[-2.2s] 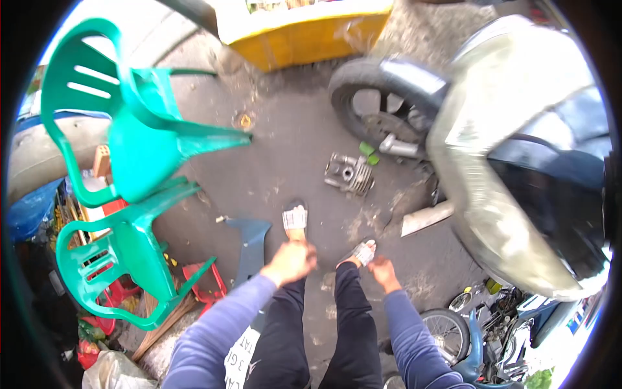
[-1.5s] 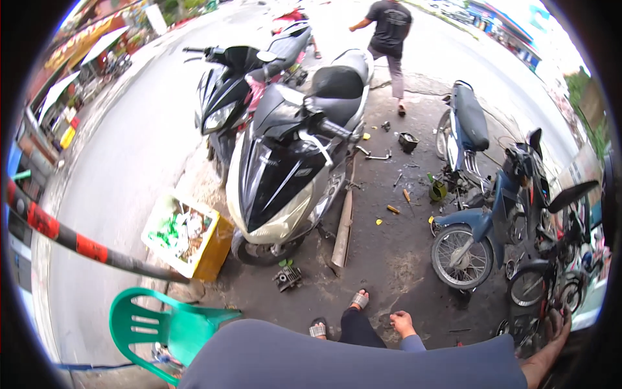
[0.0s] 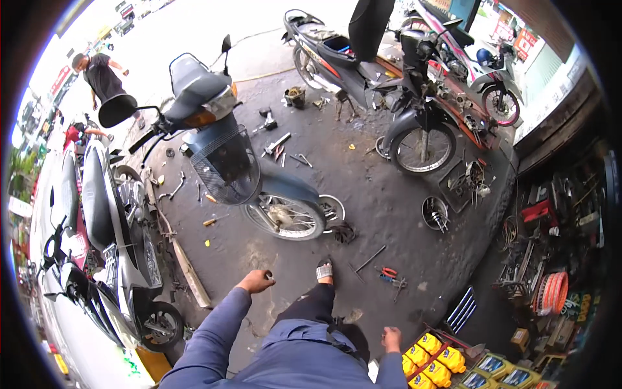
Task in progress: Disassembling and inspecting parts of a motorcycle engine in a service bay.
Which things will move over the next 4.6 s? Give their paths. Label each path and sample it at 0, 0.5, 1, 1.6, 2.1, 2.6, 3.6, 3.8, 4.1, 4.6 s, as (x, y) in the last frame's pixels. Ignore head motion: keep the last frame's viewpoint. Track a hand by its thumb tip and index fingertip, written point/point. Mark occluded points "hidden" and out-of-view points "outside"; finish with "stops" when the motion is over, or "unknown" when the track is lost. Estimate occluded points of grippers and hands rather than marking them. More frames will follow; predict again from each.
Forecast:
dark grey rag: (343, 232) (343, 232) (327, 233) (376, 229) (372, 220) (345, 168) (326, 104) (308, 101) (285, 90) (281, 94)
left hand: (275, 281)/(271, 275) (304, 276)/(300, 277) (355, 248)/(354, 252) (364, 229)/(360, 229) (366, 176)/(362, 176) (361, 135)/(353, 132) (304, 75)/(308, 84) (300, 62)/(305, 74) (286, 45)/(256, 55) (300, 59)/(269, 61)
right hand: (386, 327)/(387, 328) (382, 237)/(385, 237) (351, 232)/(352, 232) (395, 211)/(396, 211) (373, 197)/(369, 202) (351, 124)/(357, 131) (319, 75)/(310, 74) (302, 75)/(287, 73) (281, 69)/(269, 73) (272, 72)/(269, 85)

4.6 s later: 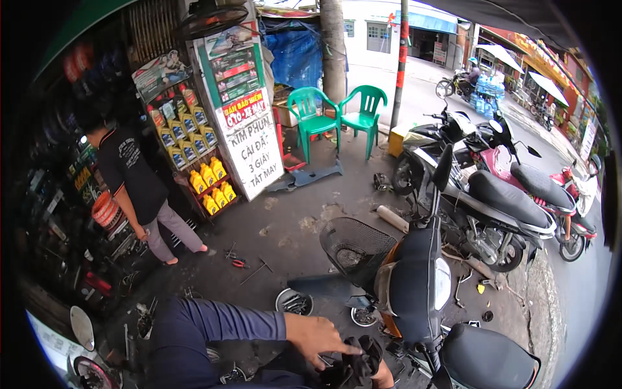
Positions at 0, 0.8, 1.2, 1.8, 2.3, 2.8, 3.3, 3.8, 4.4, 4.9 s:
dark grey rag: (356, 364) (341, 321) (339, 316) (314, 316) (308, 339) (289, 297) stops
left hand: (317, 366)/(363, 352) (306, 301)/(312, 296) (310, 299)/(308, 297) (290, 289)/(296, 284) (296, 305)/(288, 306) (292, 342)/(291, 340) (297, 351)/(297, 350) (349, 340)/(349, 339) (340, 346)/(342, 345) (332, 346)/(336, 345)
right hand: (361, 352)/(359, 336) (328, 297)/(343, 293) (326, 295)/(322, 290) (304, 282)/(295, 288) (311, 330)/(316, 336) outside (364, 388)/outside (352, 352)/(352, 348) (357, 352)/(362, 349) (376, 363)/(383, 362)

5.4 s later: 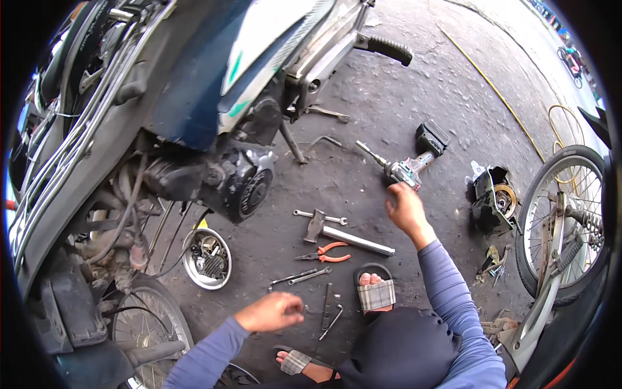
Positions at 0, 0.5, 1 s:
long silver socket bit: (368, 152) (364, 144) (289, 256)
left hand: (302, 317)/(300, 308) (330, 227)/(325, 219) (301, 239)/(317, 252)
right hand: (388, 199)/(392, 190) (376, 159)/(380, 158) (358, 233)/(363, 232)

